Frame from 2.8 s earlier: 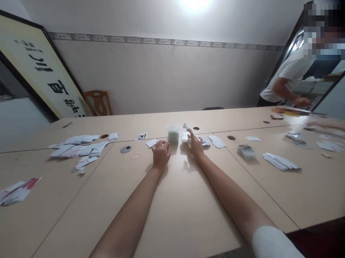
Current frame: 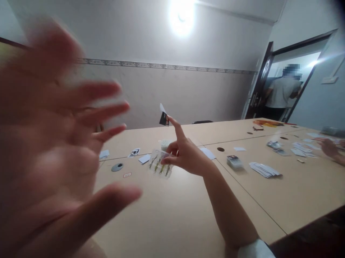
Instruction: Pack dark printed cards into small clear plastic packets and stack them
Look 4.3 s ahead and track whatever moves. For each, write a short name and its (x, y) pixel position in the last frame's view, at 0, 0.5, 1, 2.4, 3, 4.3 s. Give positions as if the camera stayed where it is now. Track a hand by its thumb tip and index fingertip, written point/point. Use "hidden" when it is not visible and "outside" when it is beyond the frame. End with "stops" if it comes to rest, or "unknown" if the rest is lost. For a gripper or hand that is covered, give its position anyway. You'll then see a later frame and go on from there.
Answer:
small clear plastic case of fishing lures: (161, 164) (159, 162) (163, 154) (159, 152) (163, 149) (168, 154)
dark printed card with white back: (164, 117) (166, 117) (175, 115) (172, 117) (175, 120) (170, 117)
right hand: (161, 164)/(169, 118) (162, 159)/(171, 120) (170, 154)/(179, 118) (165, 148)/(175, 118) (161, 141)/(179, 121) (180, 152)/(170, 120)

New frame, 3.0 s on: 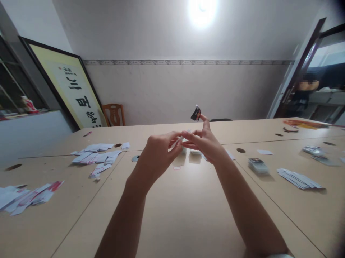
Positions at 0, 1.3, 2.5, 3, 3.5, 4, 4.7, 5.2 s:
small clear plastic case of fishing lures: (182, 143) (189, 148) (186, 142) (182, 143) (183, 141) (184, 141) (187, 141) (187, 142)
dark printed card with white back: (196, 113) (192, 110) (191, 114) (195, 110) (208, 121) (199, 132) (212, 132) (222, 127)
left hand: (182, 142)/(187, 136) (171, 135)/(172, 129) (188, 139)/(186, 135) (184, 140)/(179, 127) (185, 138)/(180, 128) (185, 135)/(180, 130) stops
right hand: (181, 134)/(199, 115) (203, 146)/(190, 114) (190, 134)/(190, 116) (198, 133)/(197, 114) (202, 124)/(210, 121) (192, 136)/(197, 132) (212, 132)/(211, 130) (220, 126)/(223, 125)

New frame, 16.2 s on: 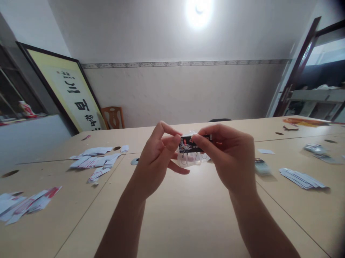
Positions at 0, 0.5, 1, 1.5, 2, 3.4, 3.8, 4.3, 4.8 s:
small clear plastic case of fishing lures: (190, 150) (190, 150) (190, 149) (190, 149) (189, 145) (185, 149) (187, 149) (186, 149) (184, 144)
dark printed card with white back: (194, 143) (194, 143) (194, 143) (193, 143) (191, 141) (184, 141) (186, 141) (186, 141) (183, 136)
left hand: (185, 136)/(178, 140) (181, 133)/(177, 140) (185, 138)/(177, 140) (185, 137)/(176, 143) (184, 139)/(176, 142) (175, 136)/(167, 141) (178, 135)/(168, 141) (179, 135)/(169, 141) (180, 141)/(166, 136)
right hand: (193, 137)/(197, 141) (193, 136)/(197, 141) (192, 136)/(196, 140) (191, 136)/(195, 142) (200, 133)/(194, 142) (196, 136)/(199, 145) (198, 136)/(202, 146) (196, 135)/(204, 148) (194, 138)/(195, 143)

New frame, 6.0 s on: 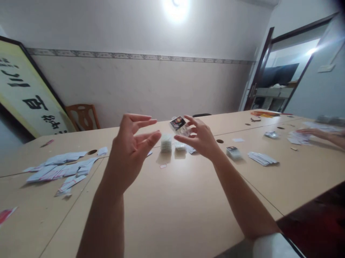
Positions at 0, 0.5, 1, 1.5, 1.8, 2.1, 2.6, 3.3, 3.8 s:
small clear plastic case of fishing lures: (182, 127) (236, 144) (233, 149) stops
dark printed card with white back: (178, 123) (235, 142) (232, 147) stops
dark printed card with white back: hidden (145, 153) (145, 153) (145, 153) (145, 153) (145, 153) (144, 155) (143, 143) (161, 163)
left hand: (163, 135)/(150, 122) (144, 133)/(134, 121) (131, 133)/(120, 122) (142, 150)/(143, 147) (147, 158)/(145, 152) (146, 158)/(147, 157) (146, 156)/(144, 156) (142, 144)/(143, 147) (157, 161)/(156, 164)
right hand: (175, 138)/(182, 118) (231, 146)/(244, 139) (227, 148)/(239, 142) (194, 157)/(195, 146) (182, 166)/(178, 156) (168, 166)/(163, 159) (168, 165)/(163, 160) (166, 164)/(163, 160) (165, 161)/(165, 164)

